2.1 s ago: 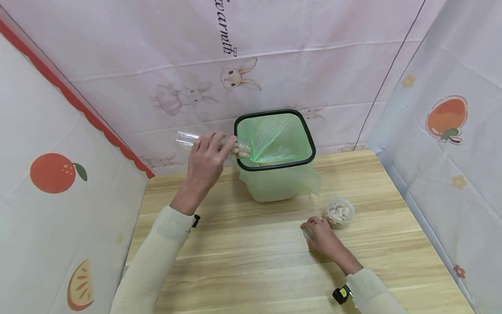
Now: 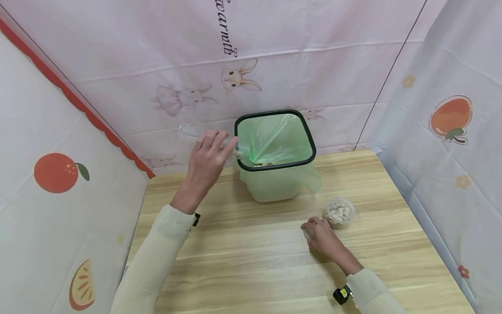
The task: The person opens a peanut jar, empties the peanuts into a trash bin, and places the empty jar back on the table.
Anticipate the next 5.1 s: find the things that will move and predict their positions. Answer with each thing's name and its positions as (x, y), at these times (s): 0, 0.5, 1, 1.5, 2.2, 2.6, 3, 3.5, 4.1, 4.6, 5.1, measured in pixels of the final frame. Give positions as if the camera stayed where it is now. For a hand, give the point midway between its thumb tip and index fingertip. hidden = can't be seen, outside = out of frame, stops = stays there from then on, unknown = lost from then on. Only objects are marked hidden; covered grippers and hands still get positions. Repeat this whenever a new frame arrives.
tall narrow clear jar: (214, 141) (214, 140) (215, 138) (217, 139) (213, 142) (212, 149) (213, 157) (215, 177) (225, 204) (226, 212) (230, 213)
left hand: (226, 139) (226, 139) (228, 138) (229, 139) (225, 138) (223, 142) (218, 154) (214, 176) (222, 202) (222, 209) (227, 211)

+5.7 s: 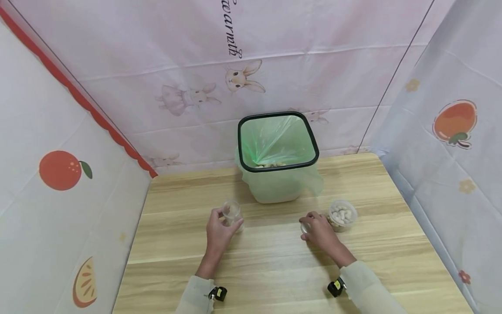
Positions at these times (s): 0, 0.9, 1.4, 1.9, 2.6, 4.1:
left hand: (232, 215) (233, 214) (232, 214) (229, 222) (251, 239) (296, 228)
right hand: (297, 228) (295, 226) (295, 226) (299, 225) (308, 217) (328, 211)

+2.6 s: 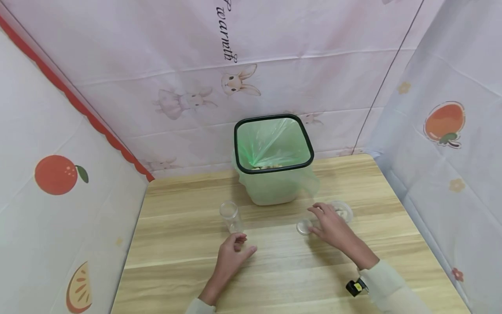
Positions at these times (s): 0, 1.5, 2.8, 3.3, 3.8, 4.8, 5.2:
wide clear peanut jar: (340, 215) (337, 216) (333, 218) (331, 219) (330, 217) (329, 216) (324, 215)
wide clear lid: (340, 212) (339, 211) (337, 212) (334, 212) (334, 211) (333, 210) (328, 210)
left hand: (248, 241) (293, 228) (320, 219) (326, 216) (326, 216) (332, 215) (327, 215)
right hand: (305, 218) (324, 211) (326, 211) (326, 211) (327, 212) (324, 211) (320, 210)

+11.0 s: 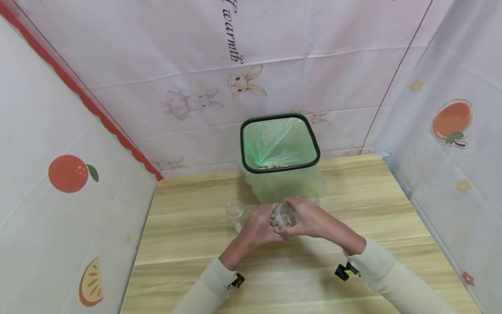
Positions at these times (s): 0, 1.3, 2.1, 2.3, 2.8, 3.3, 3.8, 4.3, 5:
wide clear lid: (288, 215) (288, 220) (288, 211) (289, 212) (288, 219) (290, 222) (288, 224) (290, 223) (299, 210)

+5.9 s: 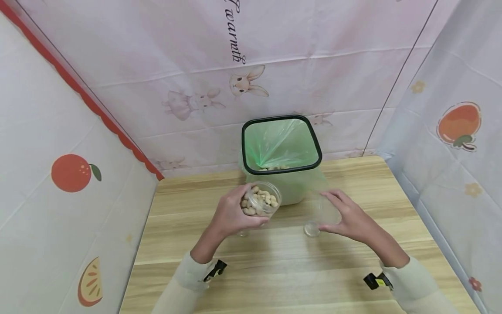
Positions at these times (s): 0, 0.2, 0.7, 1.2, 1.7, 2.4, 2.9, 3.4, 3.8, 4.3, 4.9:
wide clear peanut jar: (260, 201) (255, 197) (246, 188) (240, 178) (235, 168) (235, 157) (238, 152) (239, 150) stops
wide clear lid: (328, 210) (334, 212) (338, 218) (339, 223) (338, 226) stops
left hand: (259, 202) (253, 199) (245, 188) (239, 180) (233, 170) (232, 157) (235, 150) (234, 148) stops
right hand: (316, 210) (322, 212) (328, 217) (330, 220) (330, 225) stops

